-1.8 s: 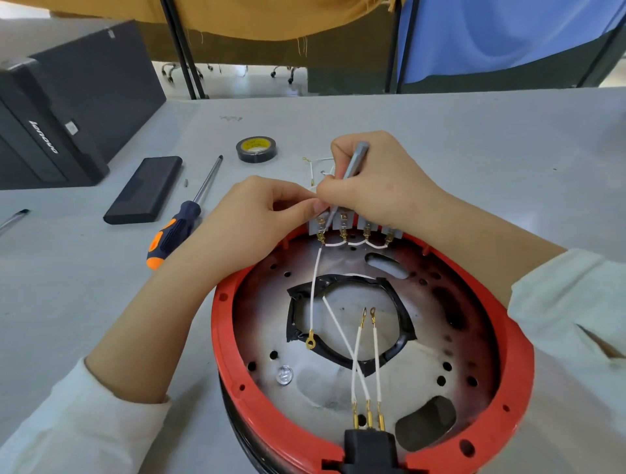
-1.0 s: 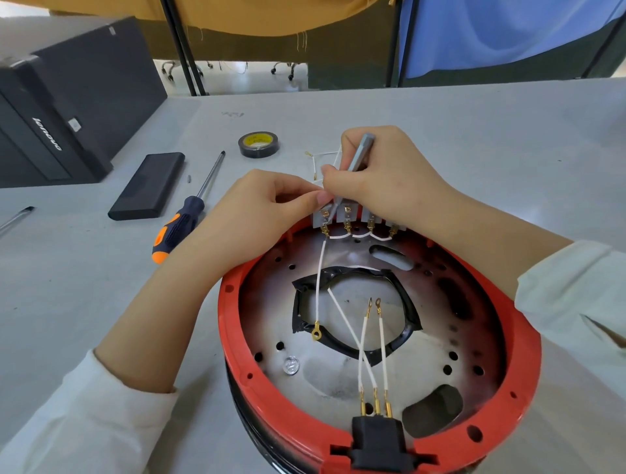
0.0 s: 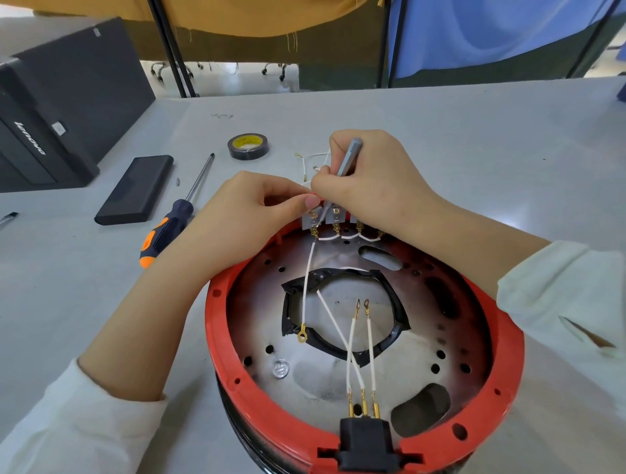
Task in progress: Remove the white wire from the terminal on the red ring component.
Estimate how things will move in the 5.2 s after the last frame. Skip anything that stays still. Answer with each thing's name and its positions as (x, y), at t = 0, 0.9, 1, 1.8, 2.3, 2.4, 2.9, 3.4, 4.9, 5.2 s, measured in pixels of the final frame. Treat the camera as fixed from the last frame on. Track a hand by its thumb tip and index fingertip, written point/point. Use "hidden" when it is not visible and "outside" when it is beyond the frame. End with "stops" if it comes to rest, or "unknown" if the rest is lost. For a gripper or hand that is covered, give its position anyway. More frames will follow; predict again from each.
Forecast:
grey precision screwdriver: (339, 176) (340, 168) (342, 170) (321, 199) (313, 203) (310, 192) (307, 183) (301, 197) (298, 182) (298, 178)
left hand: (322, 190)/(330, 197) (321, 191)/(328, 199) (319, 190)/(327, 199) (310, 189)/(310, 223) (300, 194)/(308, 226) (306, 191)/(303, 218) (305, 192)/(304, 221) (292, 198)/(296, 225) (296, 188)/(298, 218) (294, 185)/(284, 214)
right hand: (320, 175)/(344, 179) (320, 169)/(347, 171) (318, 169)/(348, 172) (284, 173)/(317, 187) (276, 181)/(308, 191) (274, 171)/(310, 191) (271, 160)/(312, 188) (259, 178)/(291, 183) (261, 157)/(301, 185) (264, 154)/(299, 181)

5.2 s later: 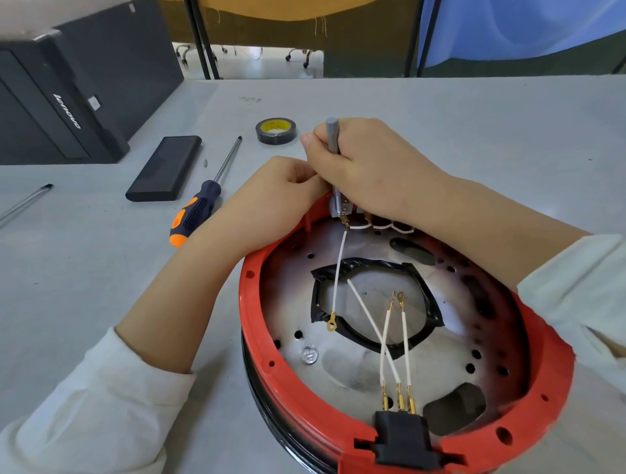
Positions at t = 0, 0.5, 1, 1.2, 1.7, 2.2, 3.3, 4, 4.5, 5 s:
grey precision screwdriver: (335, 163) (355, 154) (389, 167) (391, 168) (389, 163) (379, 164) (406, 178) (366, 192) (348, 183) (351, 177)
round appliance base with red ring: (404, 330) (404, 330) (404, 330) (404, 330) (404, 330) (404, 330) (408, 342) (404, 352) stops
white wire with chained brass connectors: (345, 231) (347, 231) (347, 232) (347, 232) (347, 232) (346, 232) (344, 242) (340, 246) stops
left hand: (328, 171)/(314, 201) (341, 167)/(341, 198) (340, 171)/(336, 198) (343, 167)/(343, 195) (341, 168)/(335, 198) (339, 168)/(332, 196) (332, 175)/(337, 196) (339, 173)/(349, 202) (335, 173)/(337, 202) (336, 175)/(334, 207)
right hand: (301, 137)/(337, 167) (322, 121)/(365, 155) (355, 151)/(390, 168) (363, 148)/(397, 167) (370, 150)/(395, 164) (362, 162)/(383, 166) (360, 153)/(391, 189) (323, 171)/(367, 191) (308, 162)/(349, 189) (314, 149)/(353, 187)

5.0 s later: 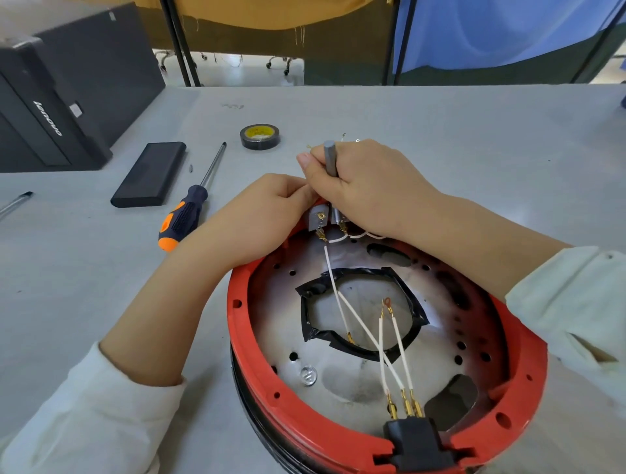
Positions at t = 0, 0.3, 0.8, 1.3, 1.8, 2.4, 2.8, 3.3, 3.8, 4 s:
grey precision screwdriver: (334, 178) (336, 187) (337, 185) (332, 174) (352, 157) (378, 179) (379, 177) (381, 181) (378, 178) (375, 173)
right hand: (298, 153)/(335, 188) (295, 166)/(333, 189) (299, 164)/(339, 192) (297, 151)/(331, 187) (315, 129)/(355, 165) (350, 161)/(376, 189) (348, 160)/(371, 191) (340, 170)/(371, 195) (339, 176)/(369, 192) (338, 173)/(364, 188)

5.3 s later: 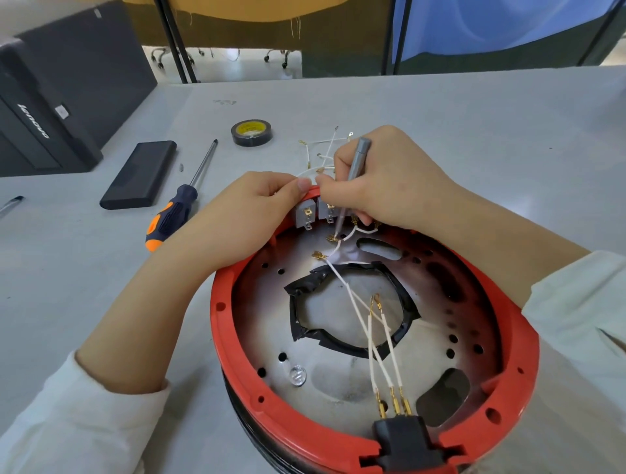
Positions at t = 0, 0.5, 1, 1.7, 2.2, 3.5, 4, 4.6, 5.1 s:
grey precision screwdriver: (350, 186) (364, 158) (382, 170) (360, 181) (375, 180) (369, 183) (362, 177) stops
round appliance base with red ring: (374, 330) (375, 327) (381, 330) (376, 341) stops
white wire with chained brass connectors: (326, 259) (321, 252) (319, 260) (309, 271) stops
left hand: (309, 172)/(302, 198) (309, 172)/(302, 204) (295, 173)/(296, 200) (319, 169)/(313, 198) (316, 171)/(310, 199) (318, 171)/(315, 198) (319, 170)/(315, 195) (320, 169)/(313, 195) (319, 169)/(307, 200)
right hand: (316, 176)/(351, 196) (329, 143)/(362, 168) (347, 153)/(379, 180) (321, 156)/(360, 185) (321, 167)/(368, 184) (336, 164)/(368, 188) (343, 173)/(367, 181) (339, 167)/(366, 186) (340, 172)/(365, 185)

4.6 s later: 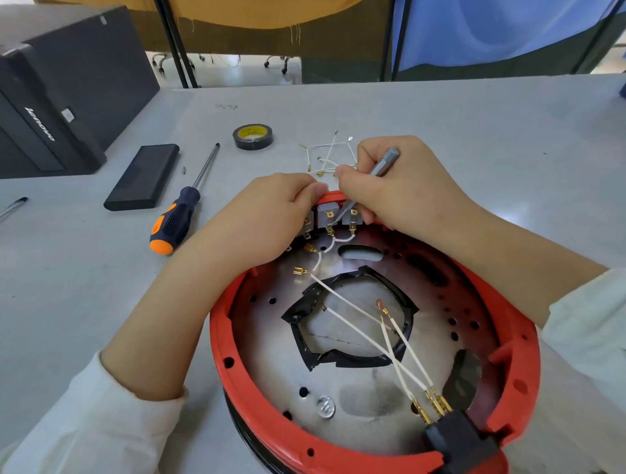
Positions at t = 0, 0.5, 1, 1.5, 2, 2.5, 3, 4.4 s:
grey precision screwdriver: (366, 184) (363, 181) (358, 177) (359, 177) (339, 189) (332, 194) (325, 184) (385, 173)
white wire with chained brass connectors: (310, 274) (310, 274) (318, 279) (320, 281) stops
left hand: (321, 172)/(313, 197) (319, 171)/(308, 202) (317, 172)/(311, 200) (321, 175)/(319, 201) (320, 177)/(317, 216) (317, 176)/(308, 211) (313, 183)/(313, 210) (319, 186)/(319, 199)
right hand: (339, 170)/(366, 188) (340, 175)/(364, 187) (339, 179)/(356, 186) (318, 164)/(358, 185) (304, 144)/(335, 187) (297, 159)/(327, 190) (289, 158)/(323, 190) (361, 130)/(373, 181)

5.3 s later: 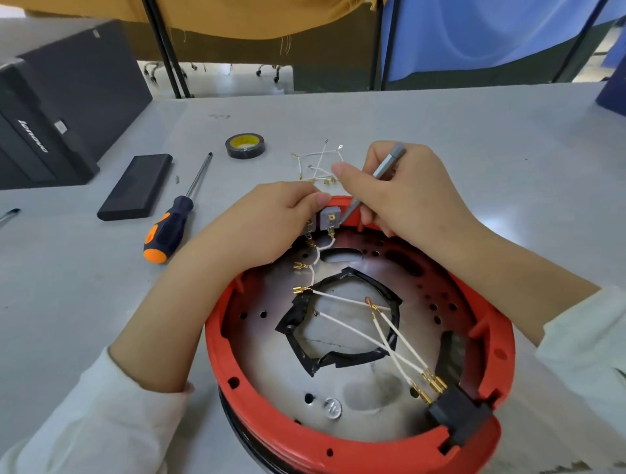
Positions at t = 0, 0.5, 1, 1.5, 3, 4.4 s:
grey precision screwdriver: (371, 184) (367, 194) (364, 191) (363, 189) (333, 189) (325, 185)
white wire with chained brass connectors: (310, 289) (310, 289) (310, 289) (301, 287) (290, 285) (312, 294)
right hand: (335, 160)/(368, 190) (333, 194)/(357, 201) (329, 192)/(356, 199) (328, 185)/(356, 196) (302, 155)/(338, 193) (288, 160)/(321, 195)

